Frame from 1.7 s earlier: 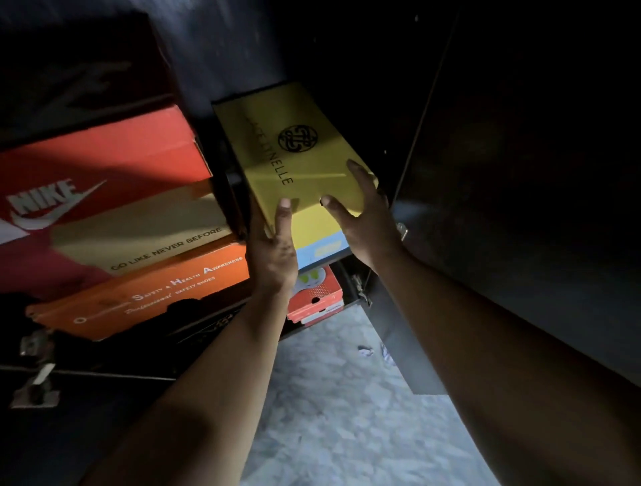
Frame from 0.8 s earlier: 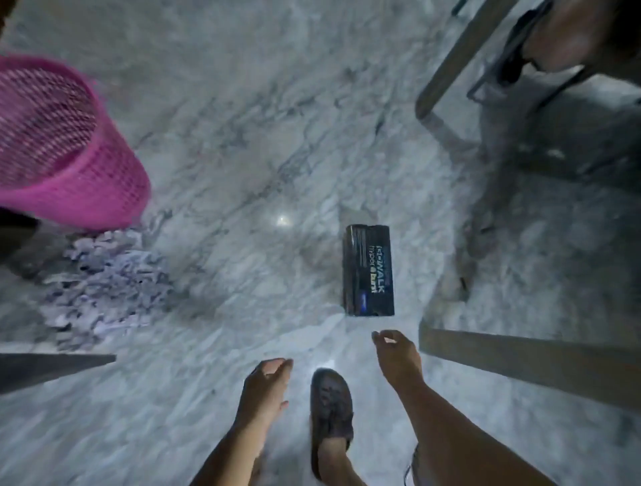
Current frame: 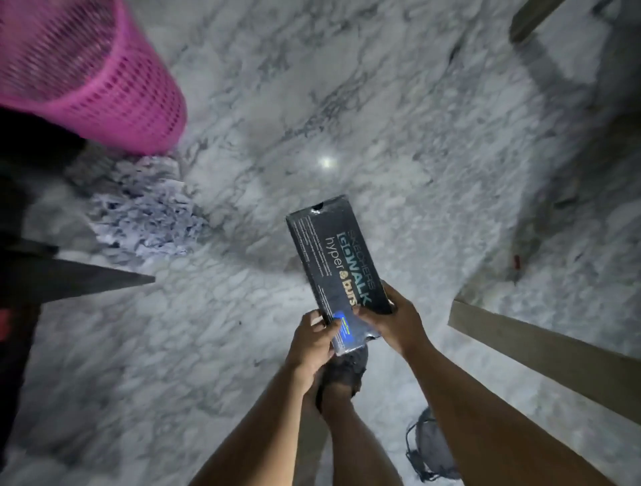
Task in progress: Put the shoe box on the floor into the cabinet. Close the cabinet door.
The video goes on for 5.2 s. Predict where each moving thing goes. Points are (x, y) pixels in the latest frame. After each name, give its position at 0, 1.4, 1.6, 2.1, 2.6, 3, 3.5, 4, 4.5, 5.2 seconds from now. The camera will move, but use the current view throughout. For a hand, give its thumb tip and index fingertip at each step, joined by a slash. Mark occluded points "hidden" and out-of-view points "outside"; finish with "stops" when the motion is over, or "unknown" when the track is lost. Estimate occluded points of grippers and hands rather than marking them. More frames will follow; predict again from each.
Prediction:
dark cabinet door: (65, 279) (65, 279) (65, 279) (65, 279) (65, 279) (65, 279) (65, 279) outside outside outside

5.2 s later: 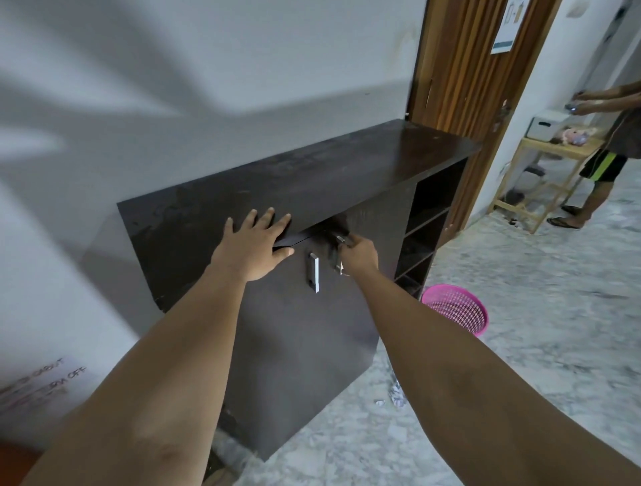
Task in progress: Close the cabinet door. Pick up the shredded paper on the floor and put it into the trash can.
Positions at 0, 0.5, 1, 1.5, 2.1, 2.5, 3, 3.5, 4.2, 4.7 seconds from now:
dark cabinet door: (366, 281) (355, 352) stops
shredded white paper: (398, 393) (398, 393) (398, 393) (413, 392) (422, 387) (449, 305) (426, 381) (422, 386) (435, 369) (457, 310)
left hand: (291, 247)/(288, 214) (389, 256)/(382, 241) (427, 399)/(425, 383) (412, 384)/(415, 370) (424, 360)/(424, 361) (439, 302)/(441, 303) (445, 310)/(448, 307) (416, 380)/(420, 359) (427, 365)/(428, 364) (452, 300)/(453, 297)
right hand: (344, 249)/(343, 240) (429, 299)/(437, 286) (460, 395)/(462, 386) (419, 387)/(427, 378) (448, 370)/(445, 369) (465, 307)/(462, 308) (472, 336)/(471, 329) (428, 382)/(444, 374) (448, 370)/(447, 370) (465, 306)/(466, 301)

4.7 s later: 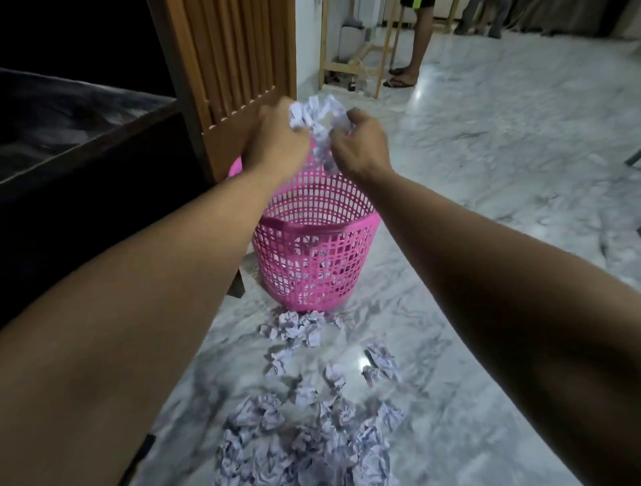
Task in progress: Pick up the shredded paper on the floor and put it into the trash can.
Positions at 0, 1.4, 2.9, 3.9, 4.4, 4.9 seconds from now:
shredded white paper: (319, 125) (320, 418) (327, 395) (325, 372) (325, 167) (322, 431)
left hand: (299, 127)/(300, 120) (280, 467)/(304, 433) (288, 311)/(291, 307) (289, 336)/(291, 343) (314, 162)/(307, 150) (271, 481)/(256, 380)
right hand: (337, 130)/(337, 124) (340, 450)/(342, 422) (401, 273)/(393, 267) (346, 325)/(356, 333) (326, 133)/(343, 130) (384, 360)/(395, 338)

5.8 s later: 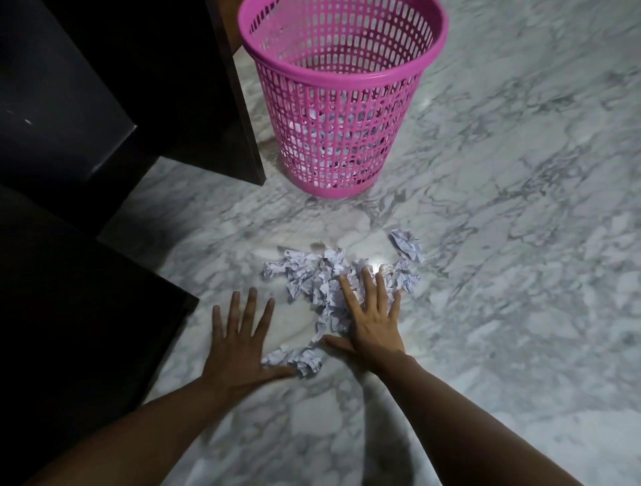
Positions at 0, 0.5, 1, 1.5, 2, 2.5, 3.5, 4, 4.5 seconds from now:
shredded white paper: (335, 291) (338, 297) (349, 271) outside (368, 264) (357, 269) outside (347, 306) (335, 323)
left hand: (297, 374)/(267, 308) (323, 319)/(322, 285) (315, 264)/(317, 270) outside (360, 98)/(367, 88) (348, 286)/(342, 254) outside (344, 328)/(335, 269) (318, 320)/(324, 316)
right hand: (319, 336)/(345, 275) (344, 320)/(343, 299) (394, 251)/(386, 256) outside (462, 95)/(452, 82) (364, 286)/(377, 256) outside (365, 296)/(370, 279) (391, 292)/(380, 290)

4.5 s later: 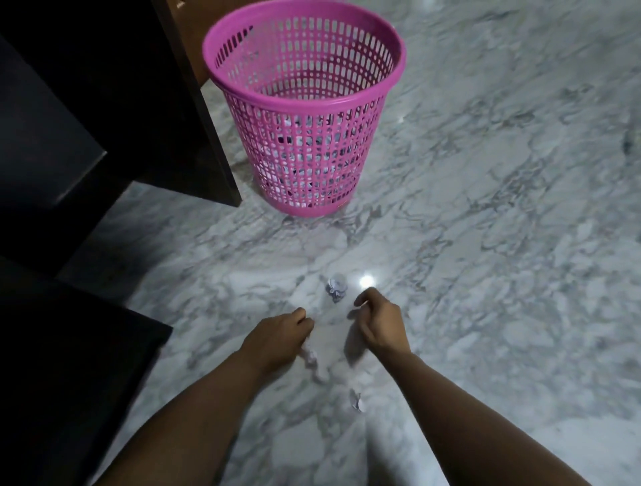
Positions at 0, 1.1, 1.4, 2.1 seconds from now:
shredded white paper: (312, 346) (297, 323) (294, 326) (303, 143)
left hand: (296, 344)/(301, 339) (309, 309)/(290, 329) (297, 320)/(297, 326) outside
right hand: (368, 310)/(357, 309) (342, 418)/(354, 394) (340, 346)/(362, 359) outside

